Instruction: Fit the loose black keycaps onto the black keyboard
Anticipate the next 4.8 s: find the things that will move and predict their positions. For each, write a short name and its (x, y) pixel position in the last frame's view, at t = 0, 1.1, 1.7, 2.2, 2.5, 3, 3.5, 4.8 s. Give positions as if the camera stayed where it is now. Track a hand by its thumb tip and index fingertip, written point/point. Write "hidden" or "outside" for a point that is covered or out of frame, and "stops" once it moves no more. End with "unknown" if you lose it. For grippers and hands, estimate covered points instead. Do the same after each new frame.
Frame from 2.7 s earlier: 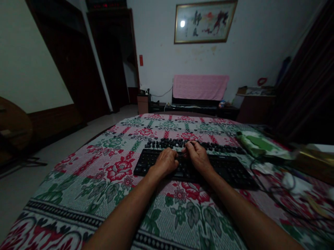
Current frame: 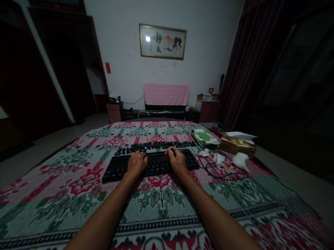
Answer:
small black-handled tool: (173, 149) (170, 151) (171, 150) (170, 151) (170, 151) (170, 150) (168, 152) (167, 154)
right hand: (169, 149)/(167, 149) (167, 151)/(165, 154) (167, 151)/(165, 153) (167, 151)/(166, 153) (167, 151)/(166, 153) (166, 150)/(165, 154) (165, 151)/(164, 153) (161, 157)/(162, 156)

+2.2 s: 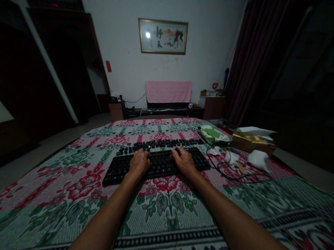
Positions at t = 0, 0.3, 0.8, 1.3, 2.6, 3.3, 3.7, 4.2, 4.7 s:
small black-handled tool: (177, 150) (177, 150) (177, 150) (175, 151) (174, 154) (174, 156) (175, 154) (168, 151) (165, 149)
right hand: (173, 150)/(172, 152) (173, 150)/(172, 153) (173, 150)/(171, 153) (171, 151)/(170, 153) (168, 157)/(168, 156) (168, 157)/(168, 158) (170, 156)/(168, 158) (164, 156)/(163, 157) (163, 154)/(163, 155)

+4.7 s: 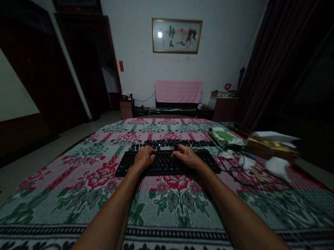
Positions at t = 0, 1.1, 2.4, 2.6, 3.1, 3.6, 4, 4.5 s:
small black-handled tool: (176, 148) (177, 145) (164, 151) (164, 151) (162, 153) (163, 152) stops
right hand: (174, 153)/(173, 154) (173, 149)/(172, 148) (162, 156)/(159, 156) (162, 156)/(160, 155) (161, 158)/(159, 157) (160, 155)/(160, 156) stops

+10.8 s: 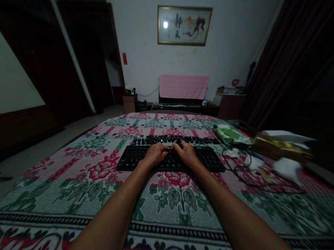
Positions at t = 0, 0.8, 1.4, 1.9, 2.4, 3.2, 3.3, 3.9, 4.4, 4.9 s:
black keycap: hidden hidden hidden (169, 151) (170, 150) (159, 139) (160, 138) (164, 142) (164, 142) hidden
left hand: (166, 152)/(171, 149) (167, 152)/(168, 150) (167, 152)/(169, 150) (168, 152)/(171, 149) (170, 152)/(171, 151) (159, 140)/(160, 139) (160, 138)/(161, 138) (163, 143)/(164, 144) (163, 143)/(164, 143) (162, 147)/(165, 146)

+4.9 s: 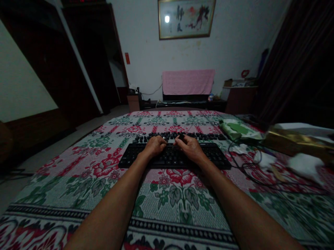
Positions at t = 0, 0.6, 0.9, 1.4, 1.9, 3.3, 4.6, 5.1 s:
small black-handled tool: (181, 138) (173, 142) (172, 142) (168, 145) (172, 142) (181, 135) (184, 137) (185, 137)
black keycap: hidden (167, 146) (167, 146) (165, 148) (167, 146) (169, 146) (164, 141) (171, 137)
left hand: (164, 145)/(167, 143) (164, 145)/(167, 145) (165, 145)/(167, 146) (163, 145)/(166, 145) (165, 145)/(167, 145) (168, 147)/(169, 147) (164, 143)/(165, 141) (169, 138)/(172, 138)
right hand: (177, 139)/(175, 143) (169, 145)/(168, 148) (168, 146)/(168, 149) (165, 149)/(165, 150) (170, 143)/(169, 148) (176, 135)/(175, 139) (179, 137)/(179, 141) (180, 137)/(180, 142)

